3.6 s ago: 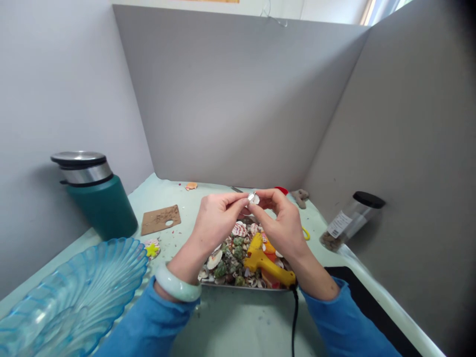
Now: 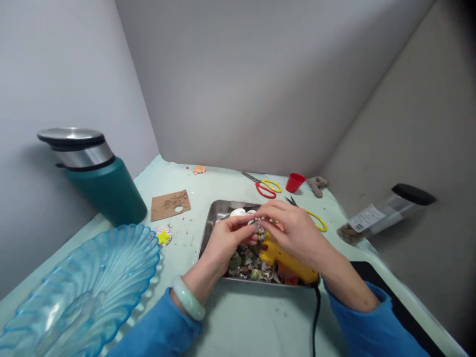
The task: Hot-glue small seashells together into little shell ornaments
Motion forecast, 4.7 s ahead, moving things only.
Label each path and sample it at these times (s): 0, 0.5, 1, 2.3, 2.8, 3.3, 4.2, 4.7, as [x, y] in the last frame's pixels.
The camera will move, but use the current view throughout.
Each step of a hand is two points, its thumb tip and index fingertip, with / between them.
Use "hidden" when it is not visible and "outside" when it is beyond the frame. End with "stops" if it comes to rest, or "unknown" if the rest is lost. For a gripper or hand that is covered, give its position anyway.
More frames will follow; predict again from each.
small white seashell ornament: [255, 222] [244, 221] [240, 220] stops
yellow hot glue gun: [280, 255] [280, 255] [275, 247] [283, 231] [284, 226] [276, 238] [272, 243] [272, 243]
left hand: [260, 226]/[259, 219] [252, 225]/[251, 216] [244, 224]/[242, 214] stops
right hand: [262, 217]/[254, 220] [253, 222]/[250, 226] [275, 248]/[281, 244] [271, 246]/[268, 242] [275, 238]/[275, 234] [265, 254]/[262, 247] [264, 255]/[266, 254] [265, 256]/[268, 255]

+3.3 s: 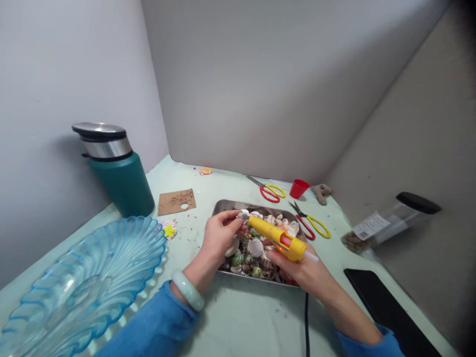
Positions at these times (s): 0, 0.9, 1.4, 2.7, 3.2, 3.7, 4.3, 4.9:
small white seashell ornament: [243, 216] [242, 218] [242, 217] [242, 215] [239, 216] [243, 216] [249, 217] [254, 220]
yellow hot glue gun: [278, 238] [274, 242] [274, 242] [273, 255] stops
left hand: [247, 218]/[245, 214] [247, 220]/[244, 215] [244, 220]/[244, 214] [245, 218]/[240, 214] [243, 219]/[241, 216] [243, 220]/[241, 216] [256, 222]/[252, 216] [260, 225]/[256, 217]
right hand: [267, 251]/[263, 245] [266, 252]/[268, 252] [266, 253]/[270, 253] [254, 268]/[258, 260] [160, 238]/[156, 238] unknown

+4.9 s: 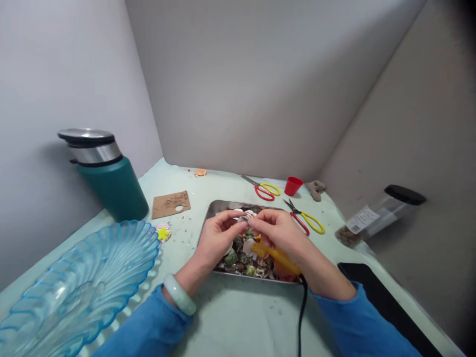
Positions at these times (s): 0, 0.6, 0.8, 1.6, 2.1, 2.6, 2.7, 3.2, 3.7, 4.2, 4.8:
left hand: [250, 224]/[247, 216] [245, 219]/[243, 218] [245, 219]/[243, 218] [250, 226]/[245, 219] [251, 226]/[247, 220] [251, 226]/[248, 221] [251, 226]/[247, 221] [246, 221]/[243, 214] [242, 215]/[242, 218] [245, 218]/[242, 219] [247, 222]/[242, 223]
right hand: [248, 220]/[256, 231] [246, 221]/[249, 224] [249, 223]/[247, 223] [252, 222]/[249, 223] [251, 221]/[248, 223] [251, 221]/[247, 221] [251, 221]/[248, 222] [248, 225]/[246, 219] [249, 225]/[243, 218] [249, 224]/[241, 217] [247, 228]/[242, 222]

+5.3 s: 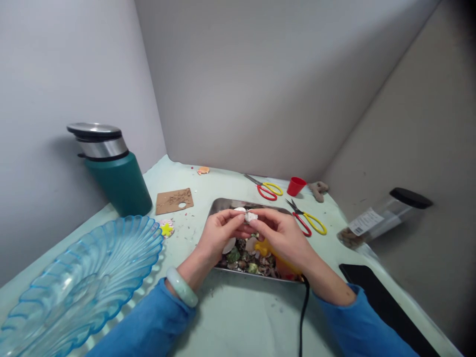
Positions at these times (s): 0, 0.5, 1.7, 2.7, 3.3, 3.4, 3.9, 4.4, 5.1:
left hand: [249, 216]/[248, 217] [249, 221]/[249, 218] [253, 226]/[251, 223] [250, 221]/[251, 217] stops
right hand: [251, 221]/[245, 217] [254, 216]/[250, 225] [254, 217]/[251, 229] [255, 215]/[249, 218] stops

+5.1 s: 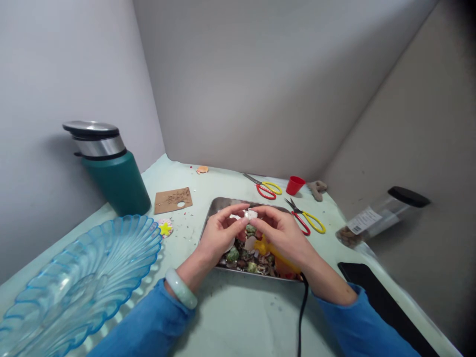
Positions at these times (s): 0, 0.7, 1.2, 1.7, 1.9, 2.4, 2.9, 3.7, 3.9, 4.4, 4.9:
small white seashell ornament: [251, 214] [250, 215] [251, 216] [250, 217] [250, 218] [250, 218] [249, 219] [247, 220] stops
left hand: [250, 219]/[249, 207] [249, 218]/[251, 207] [249, 219]/[251, 208] [248, 219]/[251, 209] [248, 220]/[252, 210] [249, 218]/[249, 208] [251, 219]/[247, 217] [245, 220]/[247, 220] [245, 221]/[248, 221] [248, 217]/[250, 217] [251, 222]/[246, 223]

